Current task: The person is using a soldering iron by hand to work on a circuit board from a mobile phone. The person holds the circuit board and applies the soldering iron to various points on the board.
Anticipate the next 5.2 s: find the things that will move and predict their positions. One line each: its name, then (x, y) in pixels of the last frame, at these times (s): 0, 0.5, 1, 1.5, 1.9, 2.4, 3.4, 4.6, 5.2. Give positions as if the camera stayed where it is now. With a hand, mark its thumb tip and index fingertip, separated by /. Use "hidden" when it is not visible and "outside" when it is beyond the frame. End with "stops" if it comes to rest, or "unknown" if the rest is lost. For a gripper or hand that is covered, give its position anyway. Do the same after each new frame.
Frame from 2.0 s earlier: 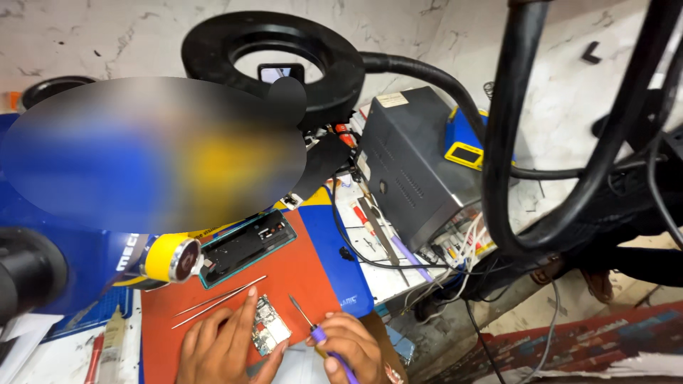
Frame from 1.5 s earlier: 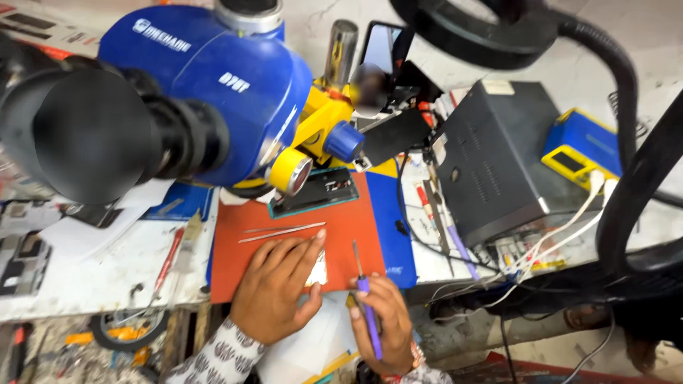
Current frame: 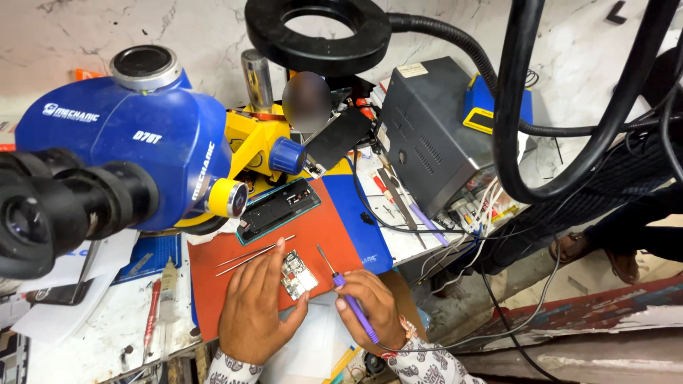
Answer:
small green phone circuit board: (296, 275) (301, 276) (308, 273) (304, 273) (303, 274) (309, 267) (306, 268) (294, 261) (296, 261)
purple-handled soldering iron: (348, 295) (348, 296) (353, 296) (356, 298) (359, 296) (359, 294) (355, 288) (338, 291) (336, 289)
left hand: (304, 294)/(277, 238) (302, 300)/(286, 240) (314, 296)/(289, 239) (308, 296)/(281, 240) (310, 300)/(278, 246) (311, 293)/(290, 242) (309, 291)/(288, 255) (299, 284)/(266, 246) (301, 285)/(267, 246)
right hand: (340, 300)/(341, 288) (343, 305)/(342, 291) (349, 305)/(346, 290) (349, 304)/(351, 292) (356, 301)/(353, 292) (355, 301)/(353, 291) (347, 296)/(343, 276) (334, 295)/(333, 282) (333, 294)/(331, 279)

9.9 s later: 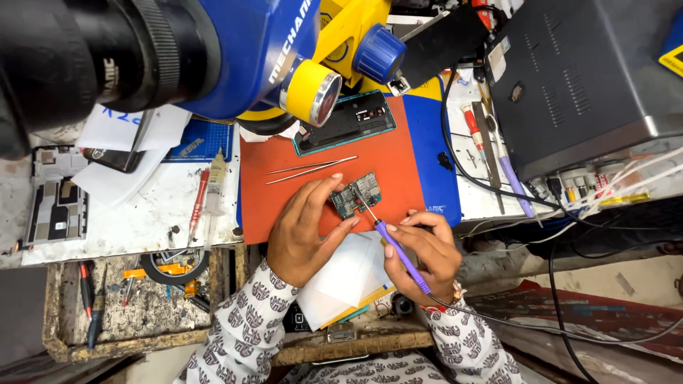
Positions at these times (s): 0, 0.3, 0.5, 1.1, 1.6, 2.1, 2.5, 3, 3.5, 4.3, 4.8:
purple-handled soldering iron: (393, 242) (392, 243) (392, 243) (398, 242) (418, 223) (412, 218) (413, 219) (414, 220) (417, 220) (417, 220) (425, 214)
left hand: (353, 223)/(337, 171) (354, 224)/(338, 171) (353, 224)/(337, 172) (350, 221)/(337, 169) (340, 219)/(337, 171) (339, 219)/(337, 169) (338, 219)/(338, 170) (339, 219)/(339, 170) (340, 219)/(338, 171) (340, 221)/(337, 171) (355, 230)/(347, 180)
right hand: (388, 243)/(391, 227) (387, 244)/(390, 228) (386, 244)/(389, 228) (391, 243)/(394, 227) (412, 228)/(408, 212) (406, 221)/(404, 205) (406, 221)/(405, 205) (406, 221)/(404, 205) (409, 221)/(406, 207) (414, 223)/(411, 206) (430, 219)/(422, 195)

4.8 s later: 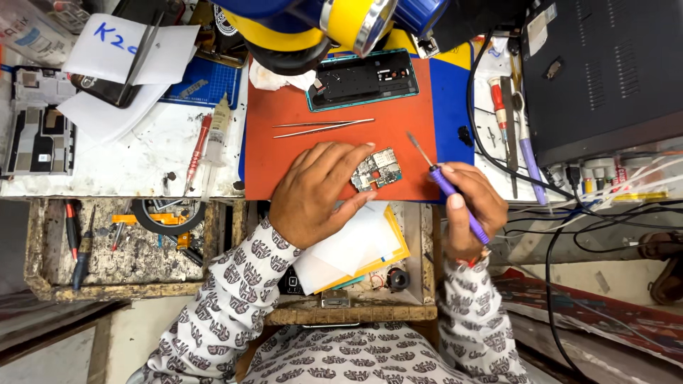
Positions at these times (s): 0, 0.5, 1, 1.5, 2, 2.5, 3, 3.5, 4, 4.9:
small green phone circuit board: (375, 171) (376, 171) (380, 170) (386, 172) (382, 168) (381, 170) (373, 182) (374, 194) (378, 205) (385, 181)
purple-handled soldering iron: (447, 189) (428, 197) (430, 208) (439, 201) (434, 204) (431, 205) (435, 210) (439, 217) (439, 225) (443, 196)
left hand: (370, 197)/(369, 141) (372, 200)/(375, 137) (377, 203)/(371, 142) (386, 206)/(385, 133) (388, 203)/(382, 130) (387, 203)/(391, 132) (391, 218)/(379, 131) (395, 230)/(373, 141) (382, 220)/(388, 157) (385, 222)/(363, 132)
right hand: (453, 195)/(447, 168) (421, 198)/(431, 180) (423, 202)/(434, 189) (432, 196)/(444, 183) (427, 199)/(440, 184) (424, 201)/(436, 186) (429, 205)/(438, 188) (435, 212)/(438, 194) (433, 217)/(435, 201) (432, 195)/(431, 176)

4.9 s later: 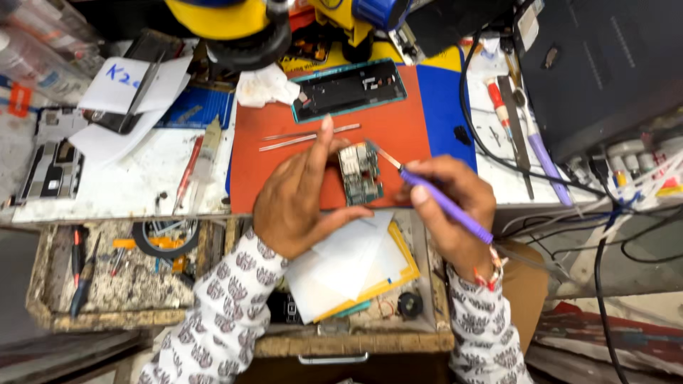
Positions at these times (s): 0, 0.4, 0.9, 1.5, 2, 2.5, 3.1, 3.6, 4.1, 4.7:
small green phone circuit board: (360, 174) (359, 169) (354, 170) (354, 169) (352, 167) (345, 167) stops
purple-handled soldering iron: (429, 190) (450, 189) (420, 209) (422, 209) (406, 213) stops
left hand: (369, 222)/(324, 120) (359, 210)/(331, 114) (351, 207)/(332, 113) (351, 208)/(334, 109) (358, 211)/(327, 110) (355, 217)/(324, 112) (354, 217)/(324, 118) (355, 217)/(329, 115) (353, 218)/(328, 119) (353, 219)/(326, 121)
right hand: (416, 189)/(414, 169) (439, 186)/(446, 167) (412, 202)/(417, 184) (411, 204)/(419, 184) (394, 211)/(403, 195) (397, 214)/(395, 197) stops

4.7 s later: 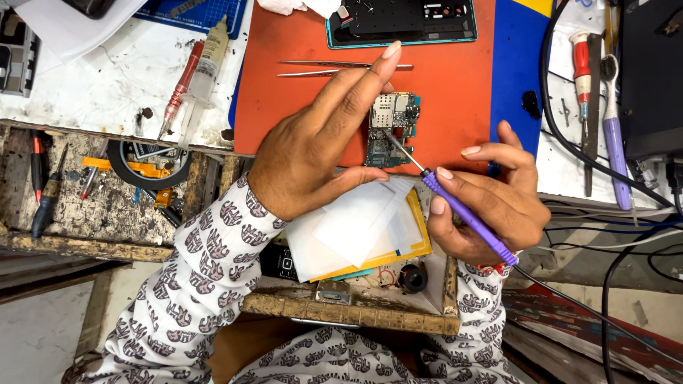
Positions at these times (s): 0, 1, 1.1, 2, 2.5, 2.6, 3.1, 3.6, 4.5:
left hand: (384, 191)/(391, 55) (383, 187)/(392, 55) (384, 187)/(393, 55) (387, 181)/(402, 45) (388, 182)/(403, 45) (385, 183)/(402, 49) (383, 186)/(396, 50) stops

